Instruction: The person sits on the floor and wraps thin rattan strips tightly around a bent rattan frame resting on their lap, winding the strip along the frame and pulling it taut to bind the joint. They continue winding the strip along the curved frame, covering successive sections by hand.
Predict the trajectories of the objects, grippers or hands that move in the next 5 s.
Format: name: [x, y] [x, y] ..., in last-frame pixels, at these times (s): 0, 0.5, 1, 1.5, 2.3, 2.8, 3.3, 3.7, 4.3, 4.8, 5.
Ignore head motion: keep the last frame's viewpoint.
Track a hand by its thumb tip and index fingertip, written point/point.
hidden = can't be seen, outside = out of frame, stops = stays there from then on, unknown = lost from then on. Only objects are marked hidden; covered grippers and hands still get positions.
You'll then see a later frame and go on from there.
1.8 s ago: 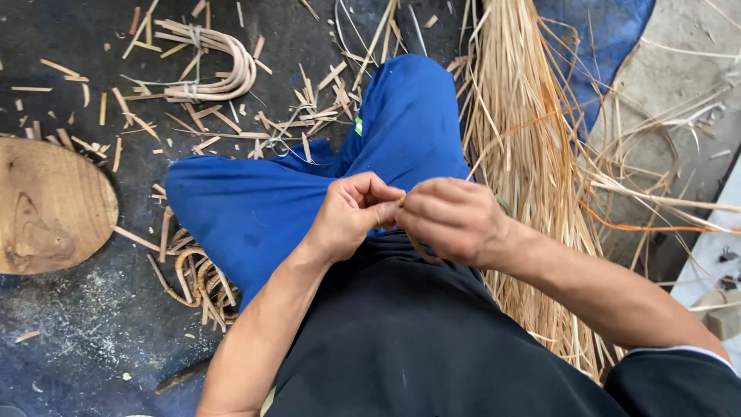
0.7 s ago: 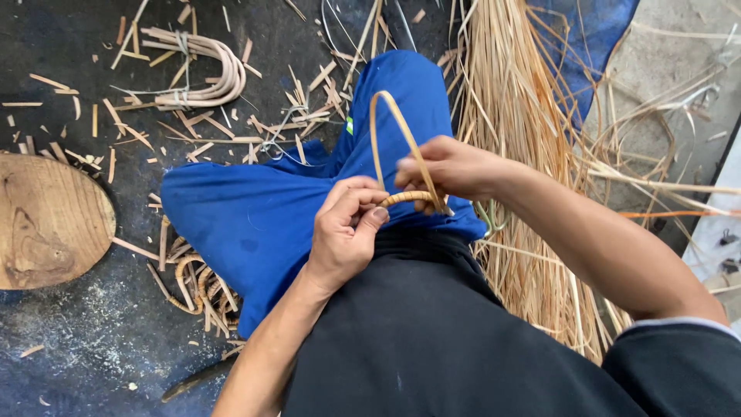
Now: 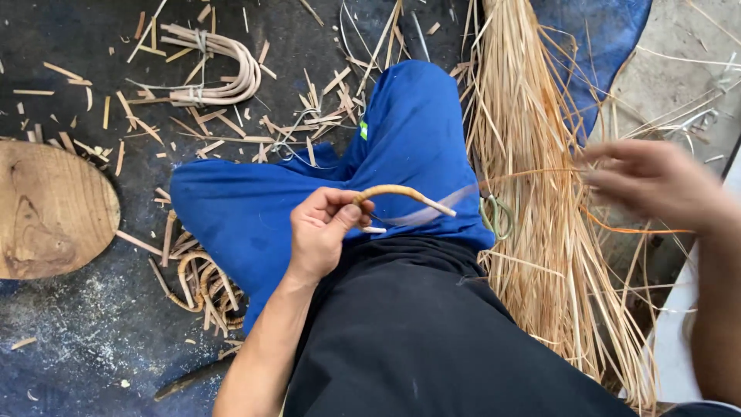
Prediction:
U-shaped rattan frame: [380, 191] [401, 200] [379, 237] [364, 251] [359, 214] [345, 233] [352, 205] [348, 204] [359, 207] [347, 203] [350, 204]
thin rattan binding strip: [475, 188] [476, 186] [471, 225] [498, 239] [366, 229] [477, 119] [348, 213] [344, 201] [361, 218] [356, 224] [359, 226]
left hand: [359, 206]/[361, 200] [381, 219]/[382, 210] [367, 291]/[383, 271] [369, 267]/[368, 253] [342, 225]/[352, 208] [336, 210]/[337, 199] [328, 215]/[336, 206] [331, 213]/[336, 201] [347, 216]/[351, 206] [335, 214]/[338, 200] [336, 216]/[341, 200]
right hand: [592, 176]/[585, 164] [398, 223]/[394, 221] [382, 295]/[386, 282] [386, 280]/[389, 275] [376, 234]/[370, 229] [382, 218]/[387, 209] [360, 213]/[351, 220] [354, 211]/[349, 220] [376, 231]/[375, 243] [388, 265]/[396, 263] [375, 244]/[373, 257]

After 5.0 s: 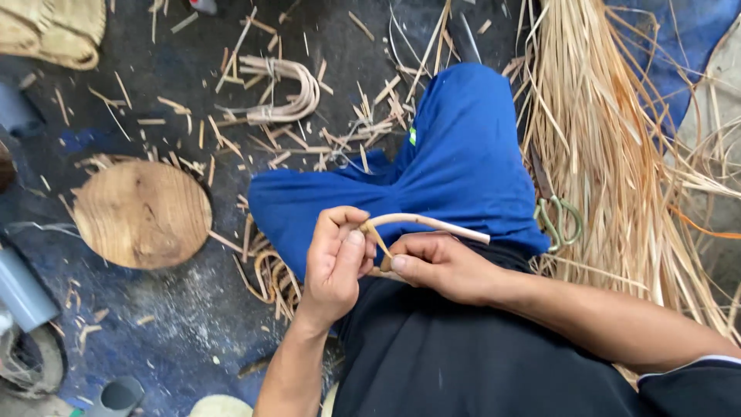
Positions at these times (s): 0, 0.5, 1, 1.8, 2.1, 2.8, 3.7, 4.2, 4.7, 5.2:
U-shaped rattan frame: [370, 226] [363, 238] [366, 235] [364, 234] [360, 238] [354, 240] [360, 248] [349, 252] [350, 237] [417, 222]
thin rattan binding strip: [382, 246] [502, 204] [359, 217] [377, 249] [357, 219] [352, 223] [372, 263] [465, 170] [356, 238] [463, 273]
left hand: [358, 237]/[363, 221] [353, 235]/[358, 225] [352, 243]/[357, 234] [350, 242]/[358, 228] [352, 246]/[357, 236] [348, 246]/[351, 240] [349, 249]/[360, 234] [349, 248]/[350, 243] [355, 241]/[357, 228] [414, 229]/[420, 215]
right hand: [396, 264]/[395, 275] [396, 259]/[402, 248] [365, 211]/[365, 205] [390, 261]/[391, 271] [362, 214]/[363, 213] [360, 223]/[362, 216] [390, 291]/[381, 279] [358, 224]/[357, 217] [375, 251]/[372, 236] [428, 235]/[424, 238]

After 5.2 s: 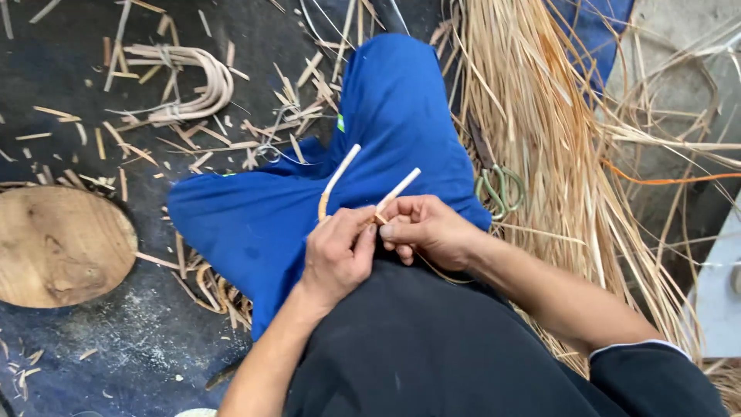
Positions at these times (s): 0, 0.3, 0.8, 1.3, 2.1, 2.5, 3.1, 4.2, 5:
U-shaped rattan frame: [373, 218] [370, 233] [371, 224] [364, 225] [365, 230] [334, 206] [336, 211] [374, 241] [363, 253]
thin rattan binding strip: [426, 262] [392, 224] [440, 238] [470, 228] [492, 271] [397, 183] [437, 169] [409, 209] [399, 239]
green-handled scissors: [491, 171] [491, 171] [491, 171] [491, 171] [491, 171] [489, 183] [500, 216] [500, 201] hidden
left hand: [370, 226]/[373, 211] [378, 238]/[378, 214] [376, 234]/[378, 217] [368, 234]/[365, 214] [369, 237]/[368, 219] [341, 212]/[340, 199] [343, 213]/[343, 206] [379, 243]/[381, 224] [378, 259]/[377, 244]
right hand: [387, 229]/[384, 231] [397, 230]/[391, 229] [506, 257]/[514, 267] [596, 247]/[586, 240] [519, 218]/[519, 192] [466, 200]/[483, 189] [487, 234]/[510, 233] [502, 224]/[507, 211] [428, 205]/[409, 206]

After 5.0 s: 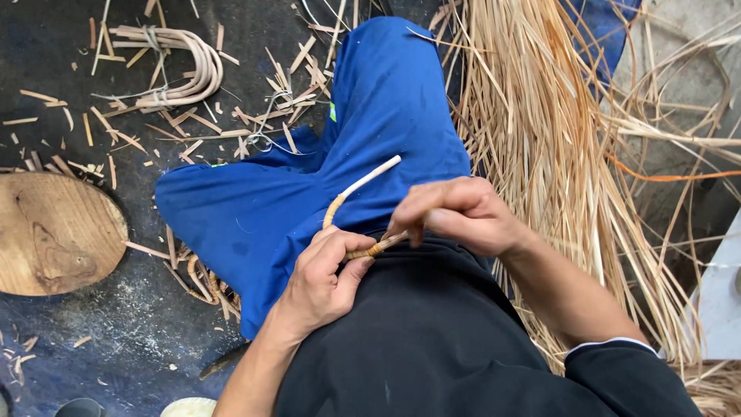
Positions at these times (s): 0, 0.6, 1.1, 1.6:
right hand: [423, 208]/[403, 208] [409, 216]/[399, 201] [403, 227]/[397, 216] [408, 234]/[395, 225]

